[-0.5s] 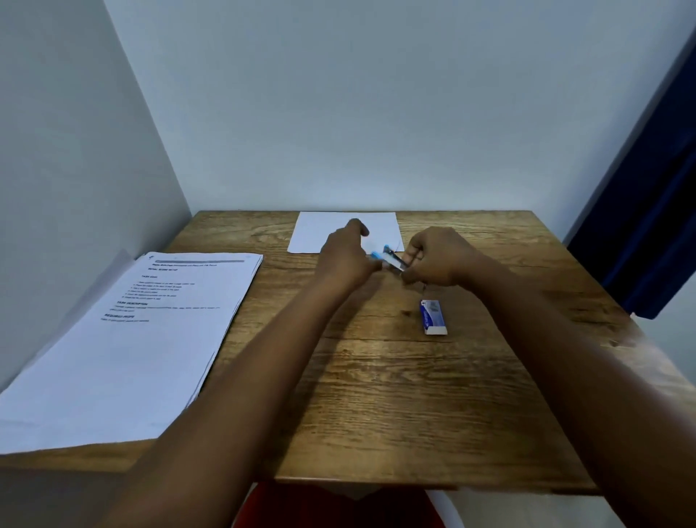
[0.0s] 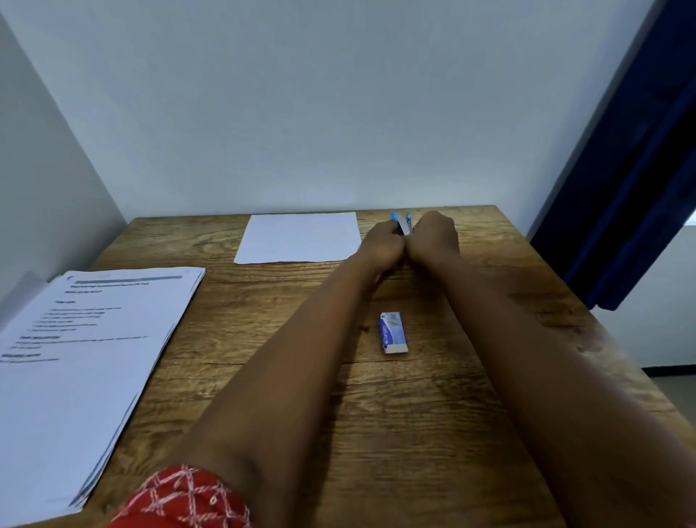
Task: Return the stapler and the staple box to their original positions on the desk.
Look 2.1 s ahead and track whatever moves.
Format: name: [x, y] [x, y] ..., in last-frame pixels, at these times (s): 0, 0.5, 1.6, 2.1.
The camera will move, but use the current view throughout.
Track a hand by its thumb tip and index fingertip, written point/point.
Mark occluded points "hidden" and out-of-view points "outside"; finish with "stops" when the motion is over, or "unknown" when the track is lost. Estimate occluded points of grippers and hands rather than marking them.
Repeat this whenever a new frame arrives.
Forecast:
blue and white staple box: [393, 332] [393, 332] [421, 279] [454, 220]
left hand: [390, 247]/[405, 243] [396, 241]/[404, 241] [409, 276]/[409, 286] [445, 243]/[444, 228]
right hand: [404, 236]/[418, 240] [400, 233]/[424, 234] [415, 300]/[420, 276] [442, 236]/[445, 221]

